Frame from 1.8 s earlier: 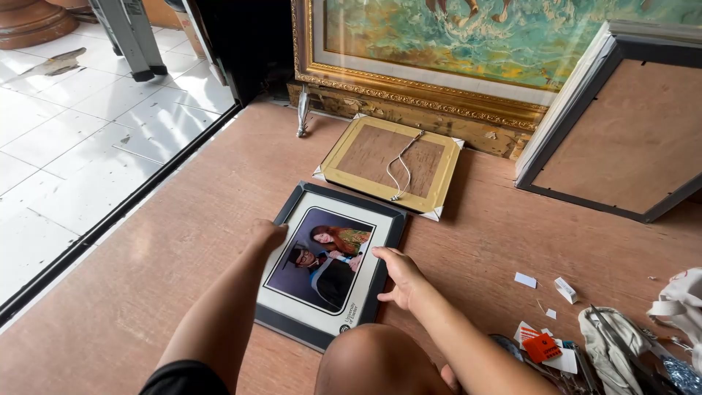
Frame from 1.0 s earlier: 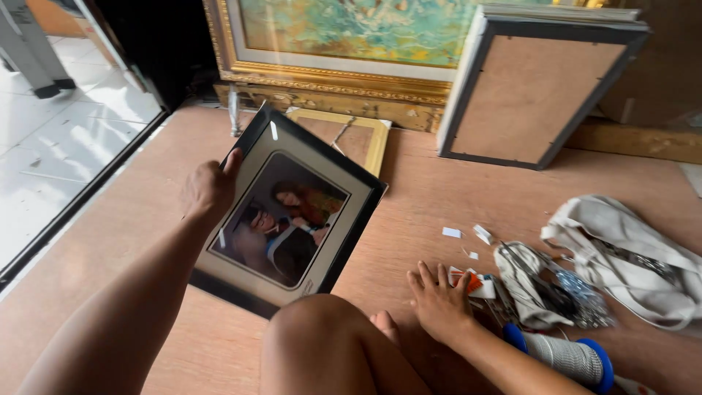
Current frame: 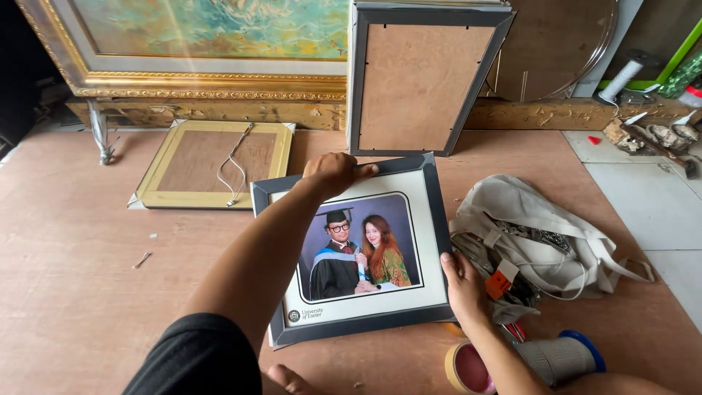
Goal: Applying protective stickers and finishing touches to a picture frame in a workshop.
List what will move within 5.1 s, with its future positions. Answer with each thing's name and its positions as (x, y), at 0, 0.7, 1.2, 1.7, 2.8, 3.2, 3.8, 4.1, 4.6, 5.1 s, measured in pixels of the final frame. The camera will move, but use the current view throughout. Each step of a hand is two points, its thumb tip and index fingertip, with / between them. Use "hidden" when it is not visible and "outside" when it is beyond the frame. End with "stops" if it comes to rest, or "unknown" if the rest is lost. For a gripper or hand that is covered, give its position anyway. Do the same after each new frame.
black picture frame with graduation photo: (353, 248) (367, 253) (371, 258) (368, 257) stops
bunch of white protective film strips: hidden hidden hidden hidden (340, 273) (350, 271) (307, 227) (318, 230) (334, 237) (341, 247)
left hand: (375, 167)/(355, 179) (317, 260)/(297, 251) (293, 285)/(282, 276) (259, 279)/(250, 278) (353, 269)/(350, 269) (360, 264)/(363, 271) (296, 214)/(313, 218) (315, 226)/(331, 232) (338, 228)/(349, 256) (370, 256)/(371, 263)
right hand: (444, 256)/(444, 258) (449, 255)/(454, 255) (462, 286)/(463, 271) (459, 296)/(466, 280) (424, 266)/(425, 270) (356, 314)/(350, 309) (425, 193)/(414, 188) (422, 185)/(417, 183) (375, 253)/(366, 235) (437, 313)/(433, 294)

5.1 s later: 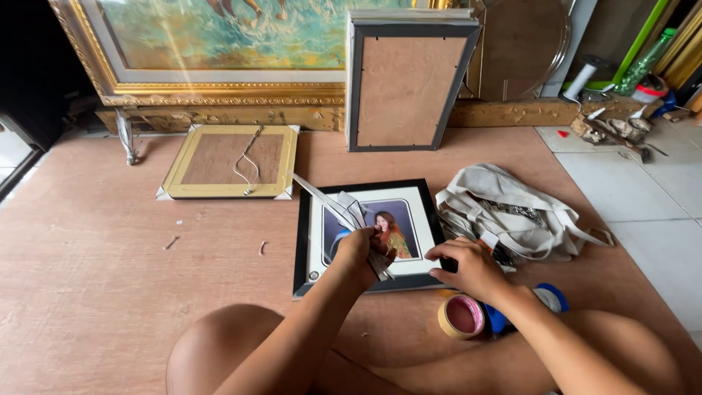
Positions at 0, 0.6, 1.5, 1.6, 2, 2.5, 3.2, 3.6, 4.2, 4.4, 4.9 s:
bunch of white protective film strips: (351, 222) (357, 227) (363, 226) (361, 221) (395, 249) (446, 272) (406, 287) (424, 265) (443, 263) (441, 264) (437, 251)
left hand: (376, 229)/(377, 234) (377, 248)/(383, 254) (371, 217)/(379, 227) (377, 209)/(382, 225) (419, 270)/(417, 291) (418, 296)/(416, 296) (394, 256)/(403, 263) (402, 266)/(404, 269) (435, 264)/(430, 265) (446, 274)/(444, 278) (430, 251)/(431, 252)
right hand: (433, 272)/(430, 257) (446, 286)/(441, 279) (404, 264)/(404, 257) (418, 243)/(410, 247) (406, 255)/(400, 267) (469, 223)/(470, 233) (397, 281)/(407, 303) (421, 257)/(423, 269) (432, 230)/(433, 256) (425, 242)/(426, 259) (432, 235)/(421, 238)

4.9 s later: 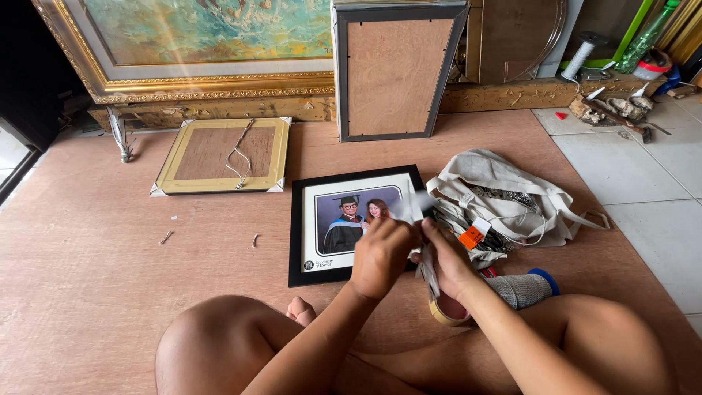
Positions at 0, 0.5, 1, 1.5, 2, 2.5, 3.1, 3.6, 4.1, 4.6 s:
black picture frame with graduation photo: (361, 223) (361, 223) (361, 223) (361, 223) (361, 223) (361, 223) (363, 218) (362, 202) (328, 212) (352, 222)
bunch of white protective film strips: (422, 236) (411, 235) (409, 236) (406, 227) (438, 210) hidden hidden hidden hidden hidden
left hand: (414, 235)/(415, 237) (409, 239)/(412, 230) (392, 233)/(398, 224) (386, 222)/(388, 226) (405, 242)/(406, 244) (405, 280)/(398, 273) (303, 241)/(279, 242) (299, 201)/(294, 204) (272, 204)/(276, 201) (298, 200)/(293, 187)
right hand: (418, 220)/(408, 224) (420, 240)/(427, 228) (409, 243)/(411, 227) (417, 230)/(421, 218) (402, 223)/(407, 220) (407, 250)/(393, 198) (439, 226)/(443, 225) (444, 227)/(445, 218) (416, 239)/(417, 230) (468, 238)/(465, 236)

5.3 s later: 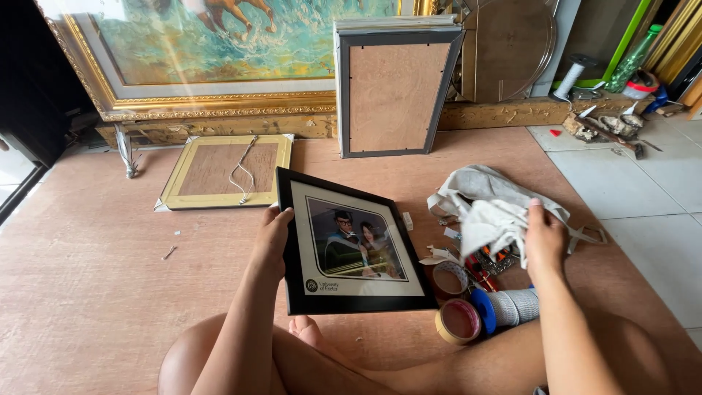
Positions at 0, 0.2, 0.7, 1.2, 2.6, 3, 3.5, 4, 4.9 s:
black picture frame with graduation photo: (351, 241) (352, 242) (350, 243) (350, 242) (344, 246) (328, 240) (326, 242) stops
white wiping cloth: (496, 228) (507, 237) (467, 245) (515, 229) (439, 266) (280, 276) (342, 259) (272, 215) (277, 171)
left hand: (293, 205)/(289, 205) (288, 209)/(291, 213) (291, 206)/(288, 210) (290, 206)/(285, 211) (289, 204)/(281, 197) (273, 194)/(260, 183) (265, 193)/(253, 179) stops
right hand: (526, 207)/(516, 217) (530, 207)/(534, 210) (474, 252)/(484, 242) (521, 209)/(527, 201) (440, 236)/(436, 242) (308, 263)/(300, 242) (372, 243)/(376, 238) (296, 207)/(293, 199) (305, 186)/(313, 184)

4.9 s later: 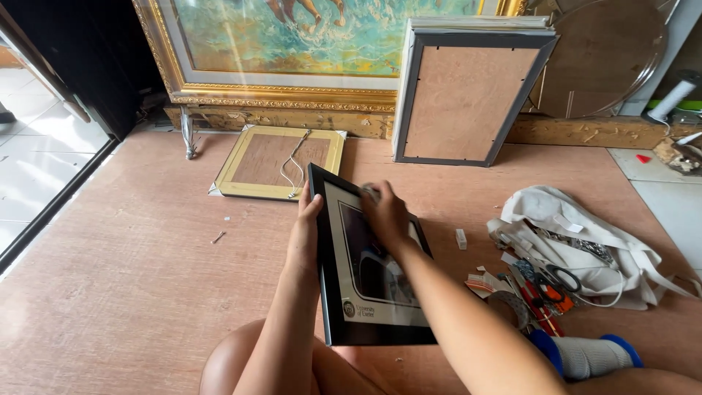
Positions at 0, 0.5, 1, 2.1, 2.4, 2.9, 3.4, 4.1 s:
black picture frame with graduation photo: (373, 257) (380, 254) (400, 250) (433, 211) (414, 214) (364, 214) (368, 211) (384, 221)
white wiping cloth: (372, 196) (367, 207) (423, 170) (515, 89) (455, 83) (415, 123) (447, 145) (491, 210)
left hand: (319, 195)/(307, 180) (336, 198)/(316, 176) (355, 205)/(340, 162) (290, 205)/(320, 215) (250, 200)/(244, 188) (270, 177)/(289, 182) (283, 175)/(298, 193) (286, 186)/(311, 217)
right hand: (362, 194)/(369, 192) (365, 204)/(365, 194) (421, 164)/(417, 173) (532, 72)/(523, 82) (469, 69)/(465, 78) (411, 123)/(417, 125) (454, 136)/(450, 143) (544, 153)/(519, 170)

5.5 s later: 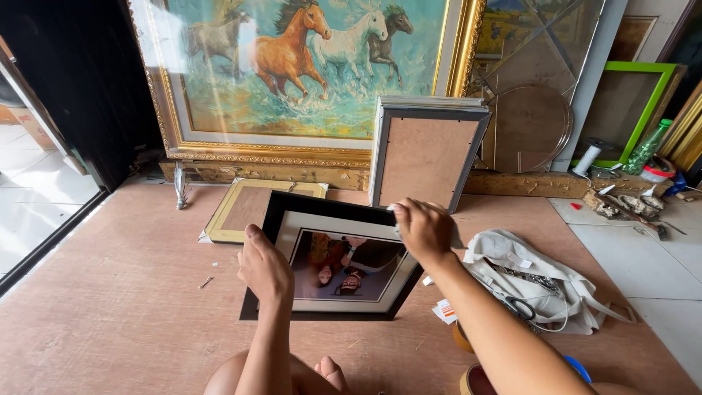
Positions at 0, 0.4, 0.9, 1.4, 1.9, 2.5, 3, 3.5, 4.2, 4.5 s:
black picture frame with graduation photo: (341, 263) (345, 261) (386, 232) (386, 252) (381, 256) (395, 255) (354, 278) (352, 284) stops
white wiping cloth: (422, 219) (438, 244) (450, 193) (356, 196) (448, 196) (426, 174) (368, 191) (335, 275) (326, 238) (333, 231)
left hand: (247, 229)/(267, 233) (243, 227)/(256, 225) (256, 255)/(284, 259) (322, 226)/(324, 210) (314, 221)/(326, 238) (302, 216)/(360, 232) (331, 245)/(325, 207) (319, 238)/(315, 213) (308, 237)/(297, 214) (311, 244)/(296, 216)
right hand: (395, 207)/(400, 212) (462, 211)/(446, 220) (470, 150)/(455, 168) (351, 190)/(358, 195) (458, 179)/(455, 190) (436, 148)/(421, 165) (383, 182)/(374, 192) (343, 282)/(336, 270) (326, 249)/(320, 238) (331, 236)/(331, 228)

